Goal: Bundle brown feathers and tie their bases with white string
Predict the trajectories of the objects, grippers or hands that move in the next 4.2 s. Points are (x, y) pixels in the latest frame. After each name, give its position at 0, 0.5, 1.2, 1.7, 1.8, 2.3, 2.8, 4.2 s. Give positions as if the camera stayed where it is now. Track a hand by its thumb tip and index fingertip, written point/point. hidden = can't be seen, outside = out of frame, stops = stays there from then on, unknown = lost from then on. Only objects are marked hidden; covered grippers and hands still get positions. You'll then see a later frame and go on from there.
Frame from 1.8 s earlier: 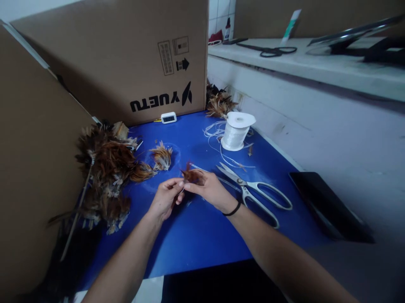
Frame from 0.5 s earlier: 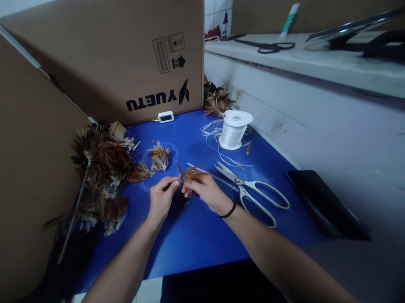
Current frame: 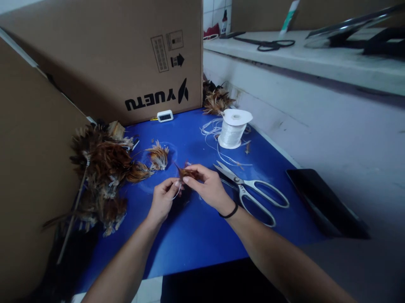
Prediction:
white-handled scissors: (249, 188) (249, 188) (249, 188) (245, 189) (245, 190) (242, 190) (215, 209) (206, 202)
small tied brown feather bundle: (188, 175) (186, 172) (175, 167) (169, 165) (168, 166) (164, 167) (167, 168) (171, 168)
left hand: (180, 183)/(182, 186) (182, 183)/(184, 187) (175, 179)/(178, 178) (172, 178)/(173, 176) (171, 178)/(172, 176) (171, 177)/(170, 177) (173, 179)/(173, 179) (179, 183)/(178, 183)
right hand: (186, 178)/(184, 172) (187, 175)/(189, 174) (221, 178)/(218, 176) (252, 193)/(247, 188) (251, 193)/(249, 189) (239, 200)/(246, 179) (212, 220)/(212, 194) (201, 208)/(202, 190)

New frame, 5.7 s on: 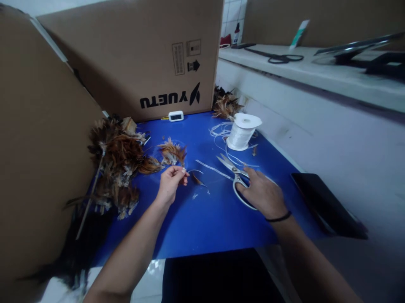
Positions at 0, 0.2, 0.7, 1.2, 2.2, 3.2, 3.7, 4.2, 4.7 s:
small tied brown feather bundle: (182, 160) (187, 160) (138, 174) (108, 202) hidden hidden hidden hidden hidden
left hand: (187, 170)/(185, 171) (188, 170)/(185, 172) (141, 188)/(138, 190) (114, 212)/(108, 214) (176, 159)/(174, 160) (175, 164)/(174, 167) (171, 162)/(169, 165) (163, 163)/(162, 158) (168, 160)/(171, 161)
right hand: (240, 181)/(246, 168) (239, 179)/(246, 168) (240, 182)/(246, 175) (239, 183)/(245, 175) (188, 185)/(187, 188) (175, 161)/(178, 165) (177, 160)/(178, 161) (177, 157)/(178, 159) (180, 155)/(180, 155)

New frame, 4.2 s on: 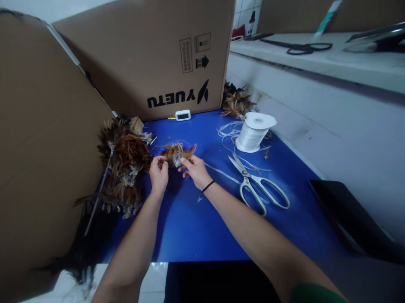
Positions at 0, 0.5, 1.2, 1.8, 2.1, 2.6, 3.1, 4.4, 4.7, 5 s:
small tuft of brown feathers: hidden hidden (189, 159) (195, 158) (195, 159) (195, 164) (194, 165) (192, 166) (193, 166) (195, 167)
left hand: (166, 164)/(166, 159) (172, 161)/(174, 163) (182, 165)/(181, 172) (184, 166)/(182, 173) (185, 167)/(182, 171) (183, 167)/(179, 168) (176, 164)/(171, 161) (181, 166)/(178, 168) (180, 166)/(177, 168) (173, 165)/(171, 166)
right hand: (181, 159)/(181, 160) (183, 157)/(183, 157) (191, 164)/(195, 166) (188, 165)/(190, 167) (186, 166)/(189, 166) (186, 169)/(189, 165) (187, 170)/(189, 165) (189, 169)/(192, 163) (189, 169)/(192, 164) (192, 166)/(194, 162)

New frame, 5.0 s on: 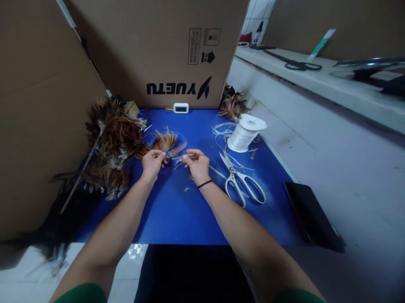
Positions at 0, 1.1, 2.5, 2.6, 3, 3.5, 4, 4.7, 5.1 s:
small tuft of brown feathers: (187, 157) (204, 163) (235, 197) (248, 200) (226, 193) (221, 195) (219, 201) (220, 204) (221, 204)
left hand: (166, 153)/(163, 154) (195, 167)/(194, 177) (211, 198)/(213, 203) (209, 195)/(211, 197) (213, 191)/(210, 193) (214, 195)/(212, 199) (214, 200)/(211, 205) (214, 204)/(209, 207) (213, 203)/(209, 203)
right hand: (184, 156)/(187, 152) (196, 166)/(196, 168) (229, 196)/(223, 192) (240, 195)/(235, 189) (223, 196)/(218, 191) (221, 198)/(217, 196) (215, 203)/(213, 200) (213, 208)/(214, 206) (215, 207)/(216, 205)

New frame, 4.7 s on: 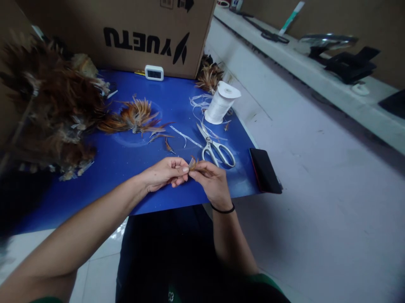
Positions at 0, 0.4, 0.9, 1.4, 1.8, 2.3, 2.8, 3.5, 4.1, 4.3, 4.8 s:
small tuft of brown feathers: (197, 168) (198, 169) (198, 170) (201, 163) (197, 151) (197, 148) (196, 146) (192, 146) stops
left hand: (192, 169)/(187, 173) (191, 168)/(187, 169) (190, 168)/(188, 173) (189, 161)/(188, 172) (186, 160)/(186, 164) (185, 159)/(187, 162) (182, 153)/(185, 162) (183, 158)/(181, 163) (182, 153)/(180, 162) (182, 154)/(181, 161) (181, 152)/(183, 160)
right hand: (191, 173)/(192, 171) (193, 172)/(194, 170) (193, 172)/(192, 166) (193, 164)/(193, 167) (193, 154)/(195, 159) (192, 149)/(196, 155) (188, 150)/(187, 152) (186, 151)/(184, 155) (185, 147)/(185, 149) stops

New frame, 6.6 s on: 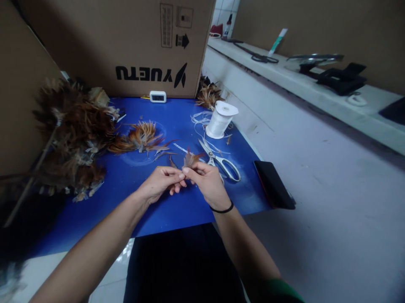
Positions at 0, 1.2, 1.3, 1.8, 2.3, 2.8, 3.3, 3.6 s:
small tuft of brown feathers: (190, 162) (157, 139) (158, 139) (170, 149) (176, 149) stops
single brown feather: (172, 162) (172, 162) (172, 162) (186, 146) (190, 146) hidden hidden hidden
left hand: (187, 175)/(186, 181) (160, 151)/(160, 150) (160, 151)/(160, 151) (172, 159)/(172, 160) stops
right hand: (184, 169)/(187, 174) (175, 168)/(177, 166) (177, 166)/(177, 168) (180, 156)/(183, 152) (179, 154)/(184, 156) (176, 157)/(180, 158) (176, 157)/(179, 159) (175, 160)/(176, 163)

